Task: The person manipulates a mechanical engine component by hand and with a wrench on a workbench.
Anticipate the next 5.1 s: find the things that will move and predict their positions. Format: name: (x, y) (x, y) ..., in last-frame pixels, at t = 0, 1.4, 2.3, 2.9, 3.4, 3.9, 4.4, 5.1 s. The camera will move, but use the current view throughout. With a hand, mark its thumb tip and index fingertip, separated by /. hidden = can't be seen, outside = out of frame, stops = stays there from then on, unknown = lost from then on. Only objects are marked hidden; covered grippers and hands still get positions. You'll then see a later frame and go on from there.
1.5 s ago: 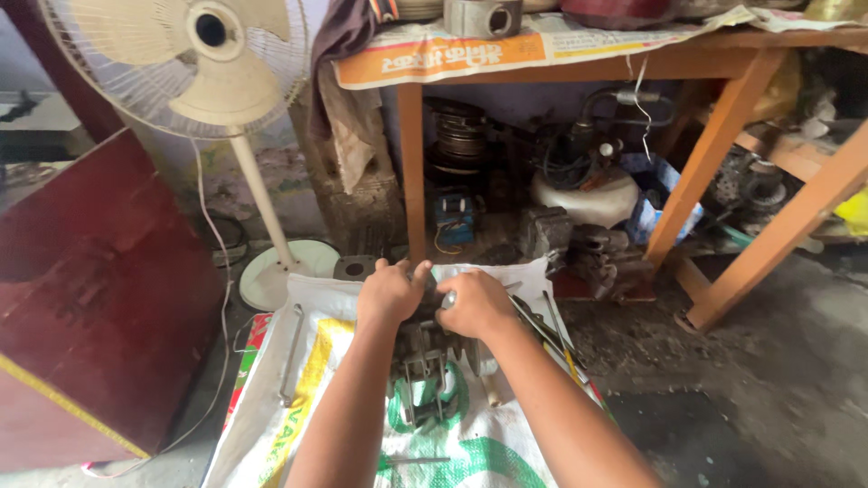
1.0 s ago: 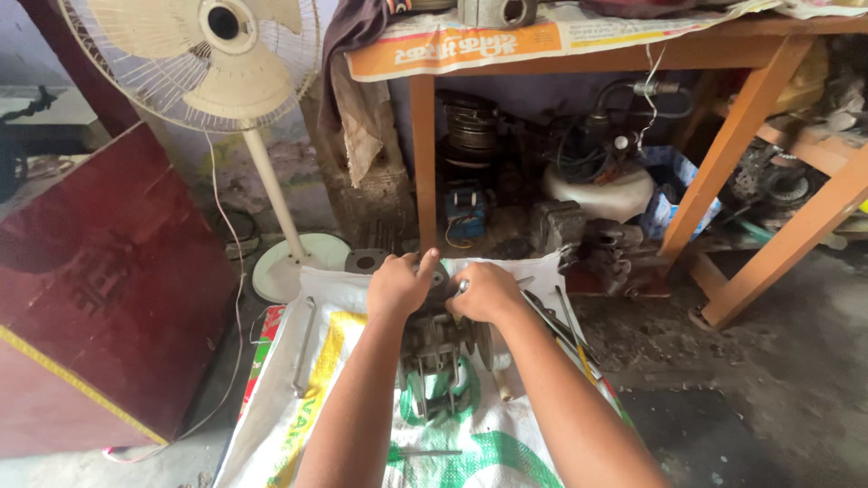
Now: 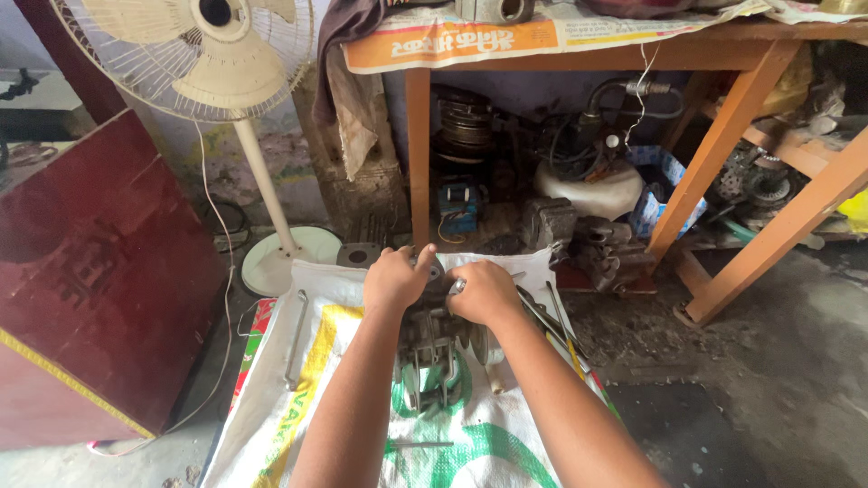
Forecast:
silver offset ring wrench: (468, 286) (500, 257) (494, 232) (477, 232) (476, 235) (473, 234) (472, 234) (489, 278)
left hand: (432, 247)/(410, 252) (453, 301)/(452, 287) (452, 291)/(456, 285) (442, 290)/(447, 285) (452, 294)/(449, 289) (455, 294)/(448, 286) (439, 280)/(448, 283) (438, 277)/(446, 278)
right hand: (453, 300)/(447, 289) (479, 225)/(479, 232) (482, 236)/(475, 227) (467, 239)/(463, 236) (466, 237)/(467, 238) (463, 237)/(465, 242) (461, 239)/(460, 242) (470, 282)/(470, 280)

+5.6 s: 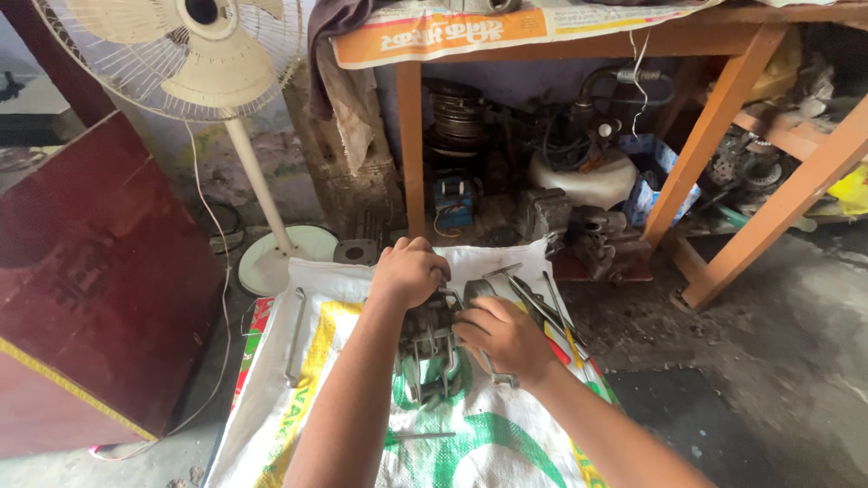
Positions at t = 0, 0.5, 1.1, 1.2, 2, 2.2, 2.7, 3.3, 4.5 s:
silver offset ring wrench: (483, 350) (501, 310) (472, 279) (469, 282) (477, 278) stops
left hand: (436, 274)/(445, 279) (436, 274)/(445, 280) (439, 274)/(436, 251) (435, 274)/(434, 252) (432, 275)/(433, 259) stops
right hand: (462, 341)/(457, 328) (478, 303)/(477, 303) (453, 284)/(451, 266) (455, 292)/(456, 278) (457, 291)/(450, 272) (455, 292)/(450, 277) stops

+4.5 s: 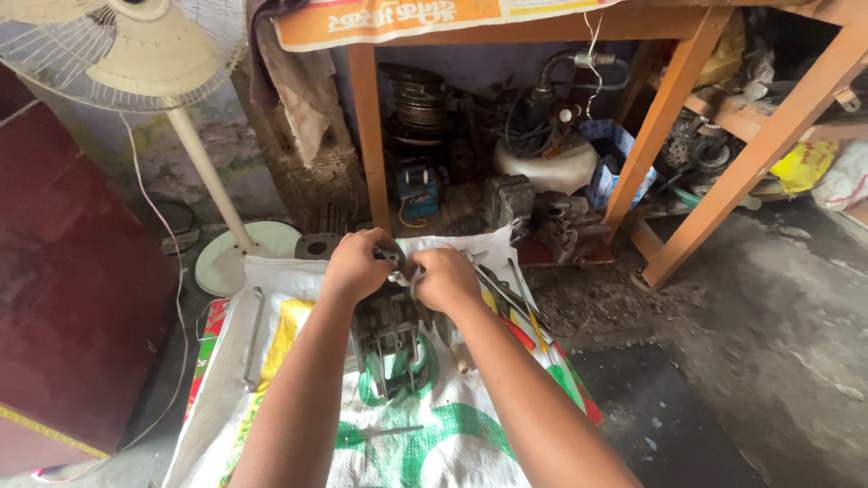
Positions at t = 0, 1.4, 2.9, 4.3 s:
left hand: (391, 267)/(392, 249) (391, 263)/(391, 247) (380, 257)/(390, 246) (375, 258)/(386, 247)

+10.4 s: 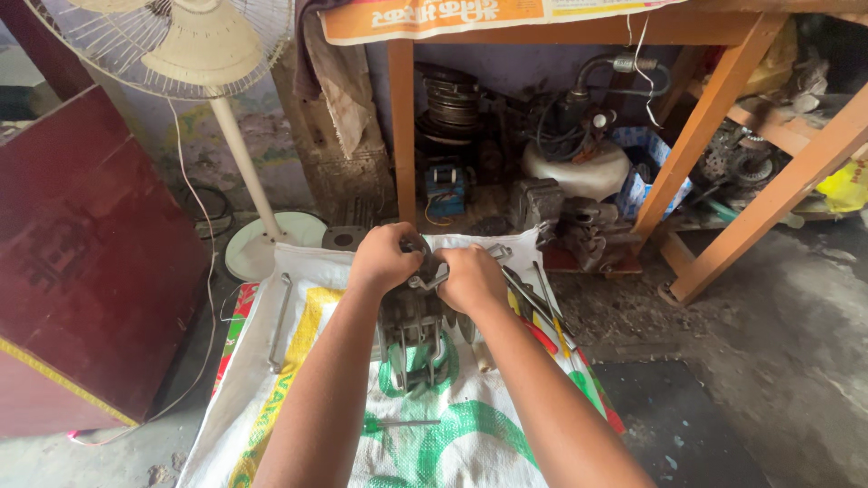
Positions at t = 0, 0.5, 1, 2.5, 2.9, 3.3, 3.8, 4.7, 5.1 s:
silver offset ring wrench: (458, 267) (459, 268) (458, 269) (458, 268) (459, 264) (462, 268) (479, 271) (472, 301) (466, 260)
left hand: (417, 255)/(419, 246) (416, 256)/(420, 248) (416, 256)/(419, 247) (415, 258)/(419, 248) (416, 260)/(421, 246) (422, 269)/(432, 253) (426, 267)/(435, 261) stops
right hand: (439, 280)/(433, 261) (448, 282)/(436, 267) (441, 282)/(430, 270) (442, 283)/(430, 267) (438, 265)/(436, 254) (456, 242)/(446, 248) (471, 246)/(458, 270) (449, 278)/(452, 291) (448, 237)/(445, 255)

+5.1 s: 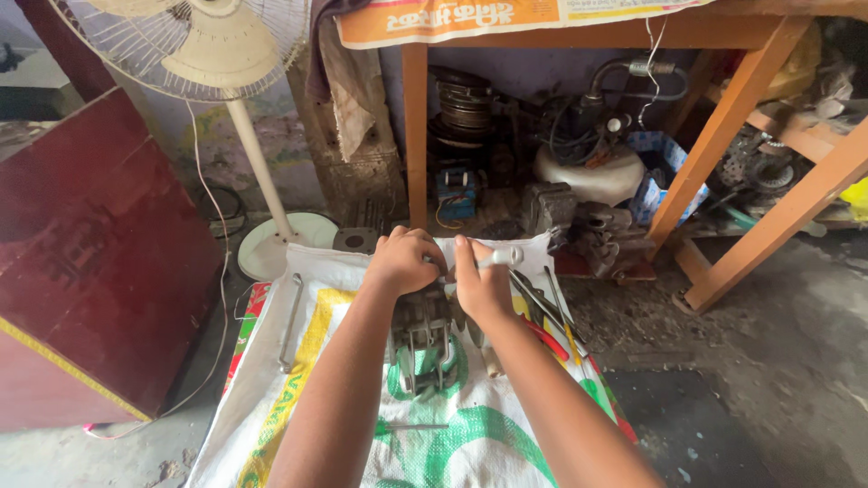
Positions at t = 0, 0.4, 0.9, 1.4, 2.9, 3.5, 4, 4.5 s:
silver offset ring wrench: (477, 264) (467, 223) (463, 216) (455, 215) (469, 230) (476, 241) (473, 243) (476, 259)
left hand: (431, 271)/(442, 270) (425, 268)/(437, 257) (424, 265)/(434, 242) (422, 265)/(429, 247) (427, 267)/(432, 259) stops
right hand: (459, 242)/(456, 259) (445, 231)/(454, 234) (450, 242)/(459, 232) (442, 250)/(456, 246) (453, 240)/(461, 236) (459, 247)/(462, 249) (453, 250)/(458, 250) (457, 256)/(459, 254)

